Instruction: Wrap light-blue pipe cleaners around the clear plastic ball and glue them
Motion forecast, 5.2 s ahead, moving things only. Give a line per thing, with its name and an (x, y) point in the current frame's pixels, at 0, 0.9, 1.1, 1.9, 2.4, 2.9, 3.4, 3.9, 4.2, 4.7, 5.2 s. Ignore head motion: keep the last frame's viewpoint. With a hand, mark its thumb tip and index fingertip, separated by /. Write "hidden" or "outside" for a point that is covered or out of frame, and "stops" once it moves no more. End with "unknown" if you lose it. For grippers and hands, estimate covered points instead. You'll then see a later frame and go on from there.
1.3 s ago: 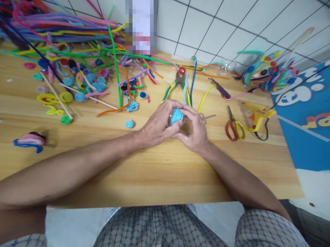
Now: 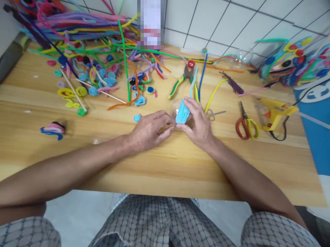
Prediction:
left hand: (172, 127)/(173, 127) (159, 104)/(159, 99) (161, 103)/(162, 89) (143, 105)/(144, 106) (150, 98)/(155, 94) (114, 68)/(119, 67) (96, 108)/(88, 75) (95, 74)/(90, 53) (100, 64)/(91, 50) (131, 77)/(128, 62) (117, 72)/(112, 68)

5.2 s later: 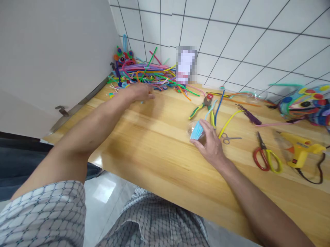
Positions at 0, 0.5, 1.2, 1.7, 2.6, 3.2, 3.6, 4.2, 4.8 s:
left hand: (155, 96)/(152, 94) (207, 140)/(204, 123) (199, 139)/(202, 121) (199, 140)/(202, 123) (196, 142)/(203, 127) (194, 140)/(202, 125) (195, 141)/(202, 128) (195, 144)/(204, 127) (194, 145)/(206, 129)
right hand: (191, 138)/(199, 120) (195, 138)/(201, 120) (193, 140)/(204, 121) (192, 142)/(202, 122) (203, 133)/(202, 132) (206, 131)/(209, 126) (205, 131)/(206, 128) (201, 133)/(206, 127) (212, 129)/(210, 120)

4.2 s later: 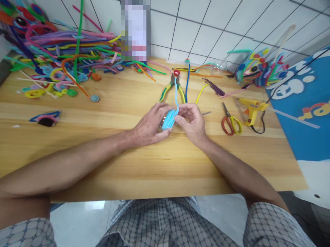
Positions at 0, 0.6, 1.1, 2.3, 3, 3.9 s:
left hand: (170, 130)/(175, 110) (170, 131)/(178, 111) (171, 131)/(177, 112) (170, 114)/(170, 106) (171, 119)/(171, 106) (171, 127)/(174, 107)
right hand: (173, 118)/(178, 109) (183, 110)/(180, 100) (184, 108)/(185, 103) (171, 123)/(175, 111) (169, 127)/(174, 112) (172, 125)/(175, 112)

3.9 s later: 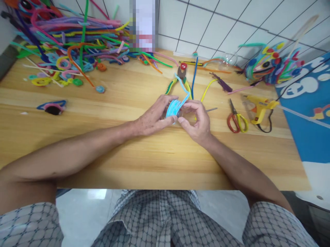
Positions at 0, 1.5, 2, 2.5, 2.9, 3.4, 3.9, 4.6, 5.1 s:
clear plastic ball wrapped with light-blue pipe cleaner: (174, 110) (176, 93) (189, 11) (186, 38) (193, 93) (189, 90) (183, 81) (182, 98) (175, 104)
left hand: (176, 121)/(180, 101) (178, 112)/(173, 80) unknown
right hand: (177, 119)/(181, 107) (173, 89)/(178, 83) outside (182, 37)/(191, 26) (191, 96)/(191, 84) (186, 92)/(186, 81) (179, 75)/(180, 73) (181, 98)/(182, 91) (176, 103)/(175, 96)

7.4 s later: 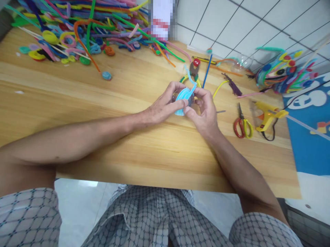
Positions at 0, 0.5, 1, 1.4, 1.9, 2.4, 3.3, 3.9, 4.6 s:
left hand: (187, 103)/(185, 91) (186, 103)/(185, 91) (184, 93)/(182, 91) (183, 92)/(181, 90) (187, 92)/(182, 92) (188, 92)/(182, 92) (188, 90)/(180, 93) (189, 89)/(188, 98) (186, 96)/(180, 93)
right hand: (182, 108)/(190, 91) (181, 110)/(190, 91) (181, 115)/(190, 91) (179, 116)/(182, 103) (184, 115)/(182, 103) (185, 114)/(183, 102) (191, 112)/(184, 100) (186, 115)/(182, 101) (184, 118)/(182, 106)

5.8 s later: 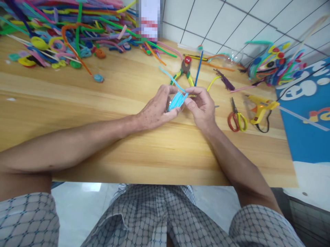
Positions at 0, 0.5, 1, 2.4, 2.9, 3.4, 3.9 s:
right hand: (185, 100)/(183, 92) (193, 92)/(189, 85) (191, 94)/(191, 91) (184, 102)/(186, 98) (175, 110)/(178, 97) (174, 112)/(177, 98) (174, 113)/(180, 98)

